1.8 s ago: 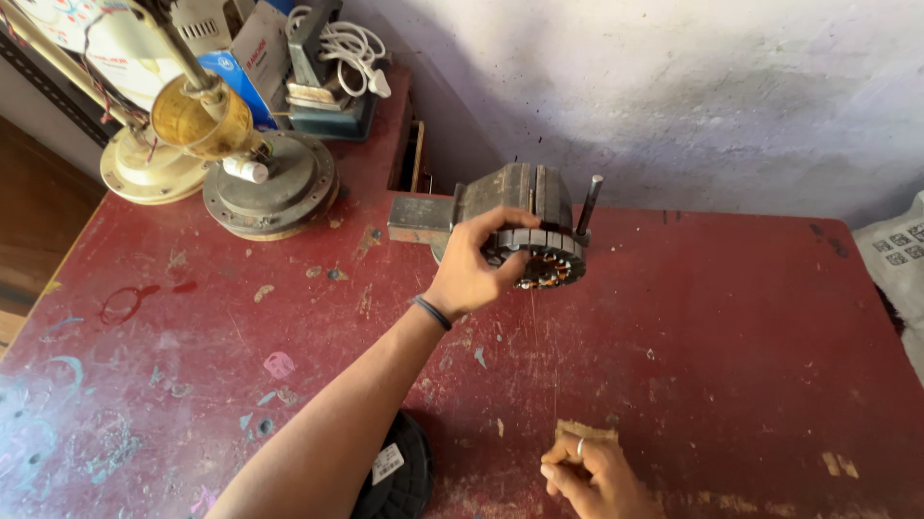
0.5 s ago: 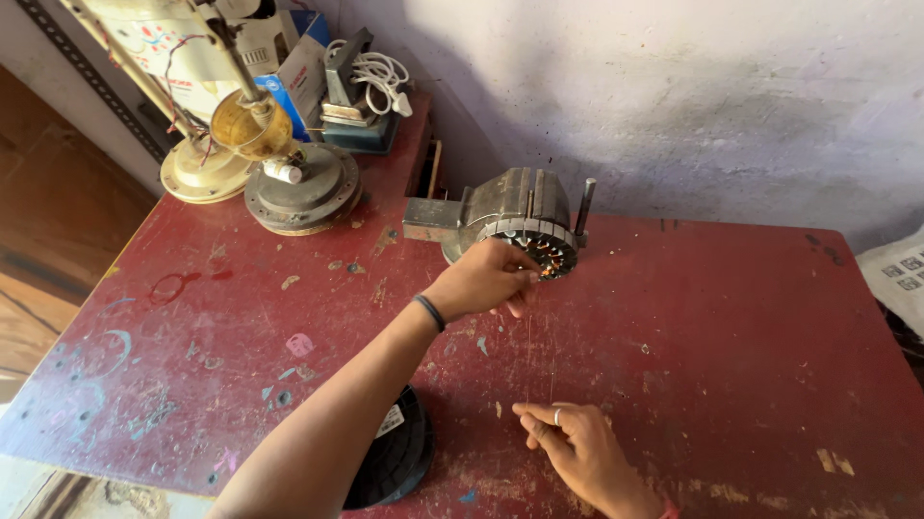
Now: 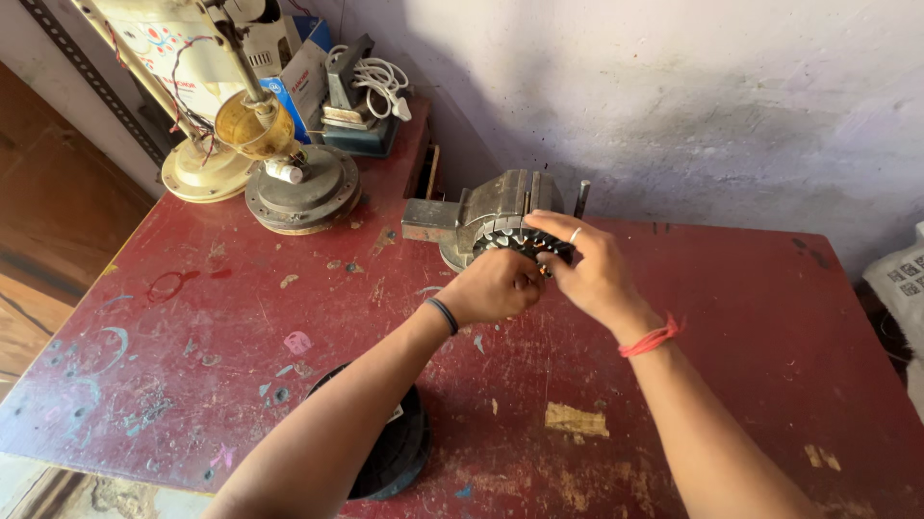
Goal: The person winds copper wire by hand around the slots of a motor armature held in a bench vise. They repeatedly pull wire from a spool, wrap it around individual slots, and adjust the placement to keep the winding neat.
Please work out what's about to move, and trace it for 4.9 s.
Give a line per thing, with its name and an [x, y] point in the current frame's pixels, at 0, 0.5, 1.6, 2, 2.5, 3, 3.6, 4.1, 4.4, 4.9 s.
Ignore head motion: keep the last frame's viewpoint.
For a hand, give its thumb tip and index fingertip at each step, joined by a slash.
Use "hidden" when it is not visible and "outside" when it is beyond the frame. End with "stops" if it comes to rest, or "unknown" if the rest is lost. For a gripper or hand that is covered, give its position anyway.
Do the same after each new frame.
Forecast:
thin copper wire: [537, 285] [533, 280] [529, 236] [531, 232] [528, 231] [528, 232] [527, 237] [524, 251] [525, 265] [526, 268]
left hand: [532, 288]/[528, 297] [529, 296]/[518, 304] [528, 226]/[516, 225] [528, 223]/[514, 221] [524, 230]/[520, 219] [524, 229]/[518, 215] [520, 240]/[514, 222] [522, 250]/[505, 239] [517, 263]/[514, 265] [511, 275]/[517, 284]
right hand: [541, 255]/[529, 217] [540, 265]/[524, 251] [541, 262]/[547, 238] [544, 255]/[542, 235] [541, 252]/[538, 211] [539, 249]/[537, 201] [537, 249]/[528, 220] [529, 254]/[526, 228] [533, 258]/[536, 234] [536, 247]/[535, 236]

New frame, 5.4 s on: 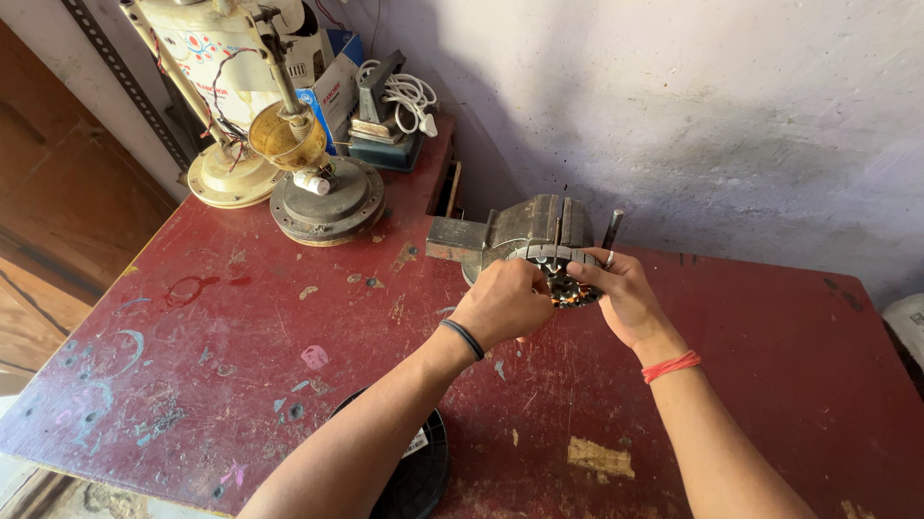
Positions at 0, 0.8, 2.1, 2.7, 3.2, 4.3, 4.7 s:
thin copper wire: [553, 298] [552, 302] [564, 332] [572, 275] [570, 271] [563, 266] [560, 266]
left hand: [537, 296]/[542, 305] [536, 308]/[543, 317] [560, 378]/[566, 390] [577, 272]/[564, 259] [568, 264]/[552, 262] [562, 263]/[543, 258] [559, 265]/[541, 262]
right hand: [575, 269]/[563, 259] [558, 285]/[567, 258] [558, 300]/[557, 285] [578, 285]/[579, 278] [576, 284]/[582, 272] [577, 274]/[577, 238] [571, 270]/[574, 231]

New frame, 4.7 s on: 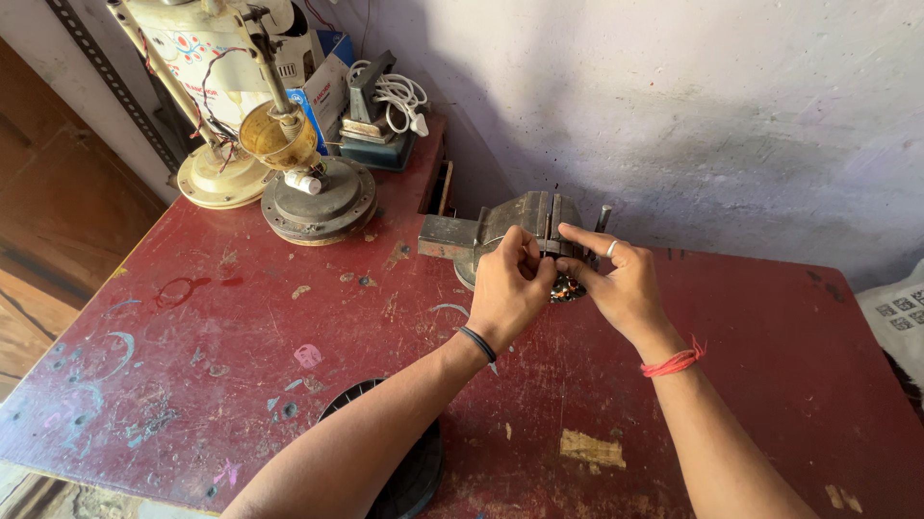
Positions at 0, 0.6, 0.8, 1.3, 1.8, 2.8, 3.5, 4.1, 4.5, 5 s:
thin copper wire: [549, 261] [545, 265] [539, 264] [531, 274] [539, 284] [545, 288] [571, 287] [557, 284] [516, 371] [518, 375]
left hand: [548, 260]/[530, 257] [543, 266]/[522, 269] [544, 263]/[524, 274] [542, 283]/[534, 283] [539, 291]/[551, 295] [552, 300]/[562, 310] [581, 325]/[591, 337] [594, 345]/[573, 352] [548, 274]/[547, 225] [550, 274]/[555, 228]
right hand: [560, 265]/[562, 226] [555, 267]/[551, 239] [554, 266]/[551, 243] [549, 270]/[545, 246] [553, 278]/[554, 258] [545, 275]/[549, 252] [590, 268]/[598, 255] [565, 298]/[566, 302] [510, 455]/[510, 450] [510, 465]/[511, 469]

